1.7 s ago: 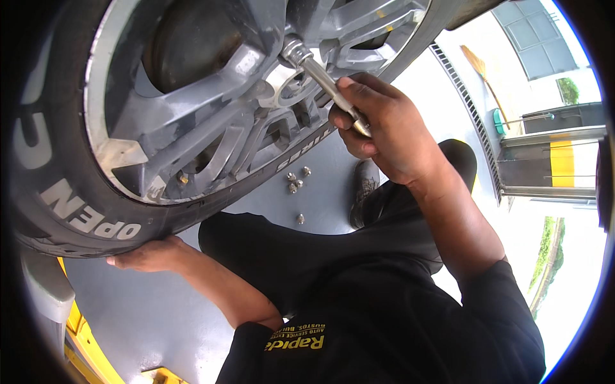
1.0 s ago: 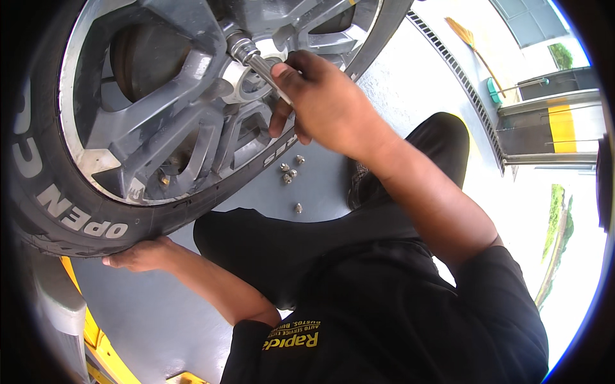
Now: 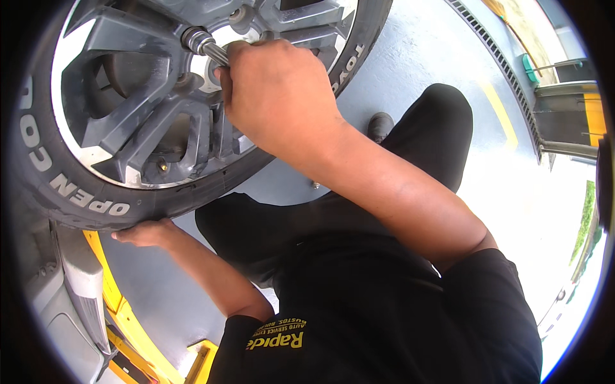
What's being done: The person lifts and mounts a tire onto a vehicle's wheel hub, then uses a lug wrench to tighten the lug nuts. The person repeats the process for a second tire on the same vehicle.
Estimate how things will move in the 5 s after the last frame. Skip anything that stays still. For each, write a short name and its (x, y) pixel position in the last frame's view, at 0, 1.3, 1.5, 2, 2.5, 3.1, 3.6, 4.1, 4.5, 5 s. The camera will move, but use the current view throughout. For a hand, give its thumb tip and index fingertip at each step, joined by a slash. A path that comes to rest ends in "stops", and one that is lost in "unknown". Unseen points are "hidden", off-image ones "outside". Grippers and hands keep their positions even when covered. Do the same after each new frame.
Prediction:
chrome socket wrench with extension: (215, 52) (227, 50) (213, 57) (211, 59) (226, 52) (234, 50) (238, 58) (237, 59) (232, 63) (228, 57)
left hand: (114, 235)/(116, 215) (119, 237)/(121, 213) (120, 237)/(120, 214) (121, 236)/(121, 213) (126, 227)/(125, 205) (127, 225)/(128, 204) (128, 228)/(130, 208) (130, 231)/(131, 209) (127, 231)/(128, 207) (124, 234)/(127, 207)
right hand: (227, 74)/(249, 68) (240, 63)/(261, 53) (225, 67)/(241, 80) (224, 60)/(230, 82) (227, 52)/(247, 73) (233, 59)/(248, 61) (246, 49)/(235, 70) (244, 65)/(249, 79) (237, 74)/(257, 67) (235, 66)/(253, 68)

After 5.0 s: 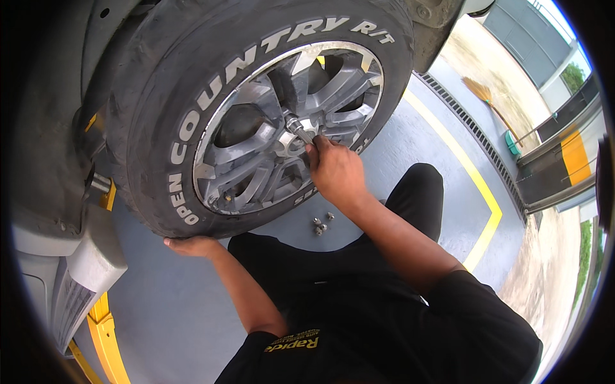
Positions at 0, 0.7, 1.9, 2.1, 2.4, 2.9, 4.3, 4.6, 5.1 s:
chrome socket wrench with extension: (305, 136) (306, 138) (304, 133) (299, 134) (305, 135) (306, 134) (298, 139) (384, 184) (379, 196)
left hand: (163, 243)/(166, 223) (294, 137)/(314, 130) (316, 194)/(310, 201) (316, 191)/(310, 199) (312, 187)/(310, 197) (315, 188)/(312, 199) (296, 193)/(289, 196) (313, 222)/(303, 225) (299, 229)/(294, 229)
right hand: (310, 145)/(317, 149) (315, 147)/(317, 146) (315, 141)/(312, 149) (306, 149)/(315, 152) (315, 139)/(313, 151) (321, 141)/(319, 154) (304, 166)/(308, 180) (387, 191)/(389, 197) (385, 198)/(389, 198)

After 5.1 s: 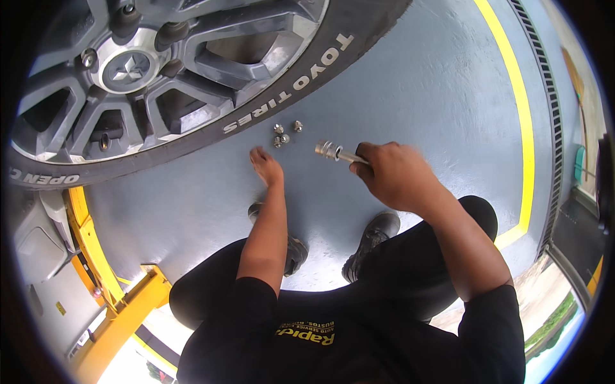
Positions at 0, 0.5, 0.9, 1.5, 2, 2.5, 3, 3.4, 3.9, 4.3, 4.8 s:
chrome socket wrench with extension: (348, 156) (357, 168) (360, 174) (345, 159) (333, 148) (268, 137) (262, 114) (237, 123) (185, 80) (184, 81) (199, 75)
bunch of chrome lug nuts: (283, 135) (295, 136) (295, 143) (293, 156) (292, 169) (208, 175) (227, 153) (249, 133) (249, 124) (249, 117) (250, 109)
chrome lug nut: hidden hidden hidden hidden hidden (228, 142) (226, 92) (194, 96) (162, 68) (166, 65) (183, 60)
left hand: (265, 149)/(261, 147) (295, 140)/(287, 134) (292, 133)/(290, 133) (302, 138)/(296, 140) (288, 147)/(297, 152) (209, 136)/(235, 135) (243, 113)/(261, 115) (270, 98)/(273, 110) (266, 78)/(272, 88) (270, 84)/(275, 89) (278, 89)/(282, 96)
right hand: (357, 166)/(369, 167) (366, 177)/(380, 177) (370, 182)/(381, 181) (270, 193)/(273, 193) (343, 156)/(347, 155) (290, 144)/(280, 131) (278, 134)/(276, 127) (244, 145)/(251, 119) (199, 101)/(213, 91) (192, 93)/(212, 95) (201, 83)/(215, 90)

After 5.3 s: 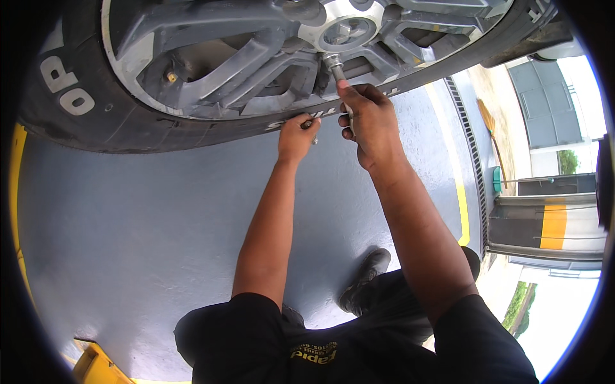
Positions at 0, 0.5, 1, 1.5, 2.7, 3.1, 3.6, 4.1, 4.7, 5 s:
chrome socket wrench with extension: (339, 77) (343, 79) (343, 88) (341, 88) (329, 68) (335, 76) (362, 132) (389, 123) (375, 78) (380, 68)
bunch of chrome lug nuts: (310, 130) (311, 130) (310, 130) (310, 128) (305, 130) (307, 132) (312, 134) (339, 125) (354, 96) (355, 82)
chrome lug nut: hidden hidden hidden hidden hidden hidden hidden (352, 99) (357, 48) (366, 44)
left hand: (319, 120)/(316, 126) (320, 120)/(316, 126) (319, 120)/(316, 127) (320, 120)/(316, 126) (319, 121)/(314, 118) (311, 115)/(306, 106) (308, 113)/(324, 113) (358, 88)/(353, 101) (351, 52)/(372, 64) (362, 43)/(383, 56)
right hand: (349, 81)/(337, 96) (346, 76)/(338, 100) (346, 81)/(341, 94) (348, 75)/(328, 95) (339, 76)/(332, 102) (340, 75)/(322, 92) (374, 146)/(368, 143) (400, 136)/(393, 131) (391, 98)/(386, 89) (388, 81)/(388, 74)

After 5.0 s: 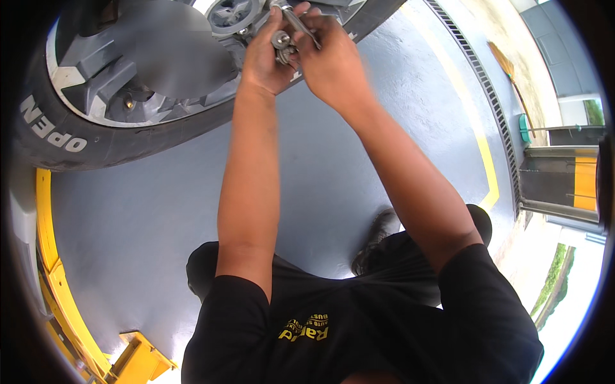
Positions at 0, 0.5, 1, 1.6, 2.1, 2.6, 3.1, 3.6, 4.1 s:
chrome socket wrench with extension: (299, 25) (286, 33) (289, 33) (291, 32) (290, 32) (290, 31) (291, 25) (295, 29) (288, 23)
bunch of chrome lug nuts: (283, 47) (274, 46) (279, 58) (281, 57) (282, 60) (280, 60) (287, 57) (286, 55) (272, 70)
chrome lug nut: (268, 12) (270, 1) (273, 1) outside (277, 1) (277, 2) (274, 1) stops
left hand: (272, 11)/(307, 12) (270, 11)/(291, 21) (275, 20)/(298, 26) (273, 22)/(292, 28) (278, 23)/(296, 23) (275, 23)/(293, 29) (277, 19)/(298, 24) (278, 17)/(299, 24) (267, 42)/(279, 52)
right hand: (300, 36)/(310, 28) (296, 65)/(315, 54) (308, 46)/(304, 61) (307, 41)/(310, 73) (318, 43)/(298, 78) (310, 48)/(300, 76) (308, 40)/(309, 72) (309, 38)/(309, 54) (300, 22)/(287, 42)

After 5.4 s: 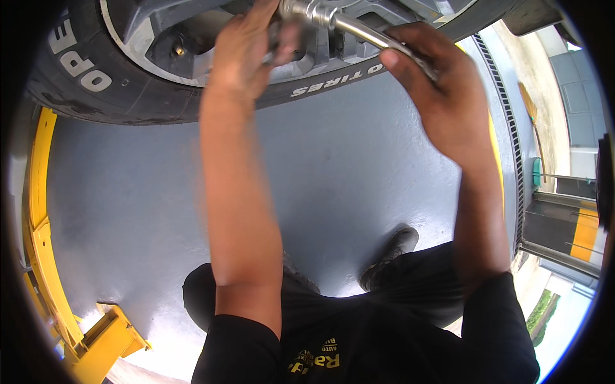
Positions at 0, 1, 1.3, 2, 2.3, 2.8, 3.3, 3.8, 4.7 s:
chrome socket wrench with extension: (365, 34) (313, 9) (315, 18) (313, 23) (321, 12) (290, 19) (313, 12) (316, 16) (298, 11)
bunch of chrome lug nuts: hidden (288, 41) (293, 37) (289, 43) (294, 39) (269, 51) (201, 81) (197, 81) (179, 82)
chrome lug nut: (291, 8) hidden hidden hidden hidden outside outside outside outside
left hand: outside/(301, 11) outside outside outside/(319, 1) outside outside/(323, 10) (210, 80)/(212, 76) (214, 73)/(215, 70) (200, 77)/(201, 77)
right hand: (383, 57)/(390, 44) (311, 20)/(315, 31) (307, 48)/(341, 27) (321, 31)/(338, 38) (341, 16)/(334, 29) (318, 35)/(313, 46) (317, 36)/(330, 50) (332, 28)/(299, 46) (319, 4)/(298, 38)

